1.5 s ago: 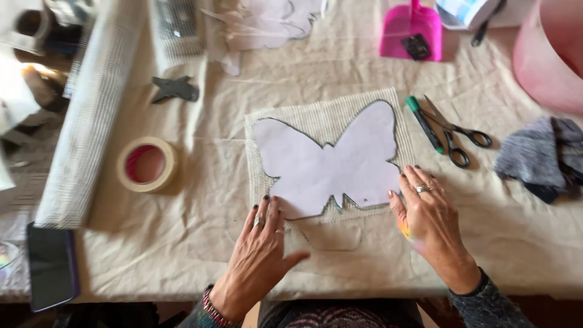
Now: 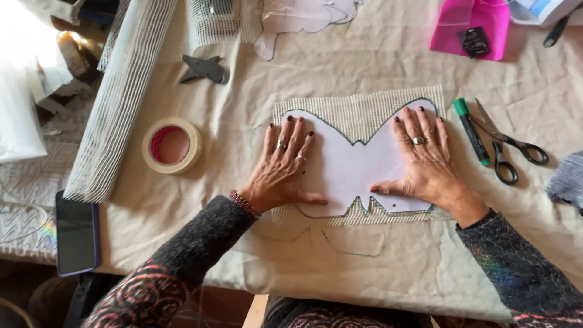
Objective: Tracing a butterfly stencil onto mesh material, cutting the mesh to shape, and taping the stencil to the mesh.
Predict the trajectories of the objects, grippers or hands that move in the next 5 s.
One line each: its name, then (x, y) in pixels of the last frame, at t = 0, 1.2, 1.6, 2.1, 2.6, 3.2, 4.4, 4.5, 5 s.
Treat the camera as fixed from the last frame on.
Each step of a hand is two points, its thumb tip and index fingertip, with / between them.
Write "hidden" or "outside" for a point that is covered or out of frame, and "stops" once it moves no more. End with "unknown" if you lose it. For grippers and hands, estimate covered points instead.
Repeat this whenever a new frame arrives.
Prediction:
paper butterfly stencil taped to mesh sheet: (361, 168) (365, 165) (360, 164) (361, 158) (372, 158) (375, 170) (388, 174) (390, 175) (397, 201)
left hand: (326, 200)/(306, 130) (349, 202)/(343, 155) (364, 200)/(347, 150) (359, 214)/(334, 140) (325, 178)/(285, 133) (299, 155)/(276, 131) (328, 177)/(333, 157) (329, 185)/(340, 166) (315, 222)/(321, 209)
right hand: (374, 188)/(400, 116) (380, 195)/(381, 149) (362, 189)/(372, 144) (369, 202)/(376, 147) (414, 193)/(445, 145) (432, 145)/(466, 113) (439, 124)/(461, 93) (458, 87)/(465, 66) (450, 43)/(429, 63)

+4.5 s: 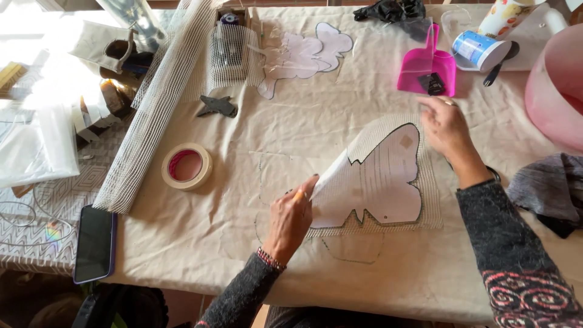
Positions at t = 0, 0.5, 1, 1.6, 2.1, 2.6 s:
paper butterfly stencil taped to mesh sheet: (358, 185) (360, 202) (328, 150) (331, 149) (324, 114) (333, 118)
left hand: (308, 195)/(317, 177) (293, 221)/(297, 209) (266, 167)/(267, 156) (261, 158)/(266, 144) (335, 185)/(331, 149) (346, 155)/(347, 154)
right hand: (419, 119)/(422, 103) (405, 84)/(395, 101) (422, 137)/(390, 136) (396, 152)/(384, 143) (384, 138)/(382, 123) (385, 142)/(383, 132)

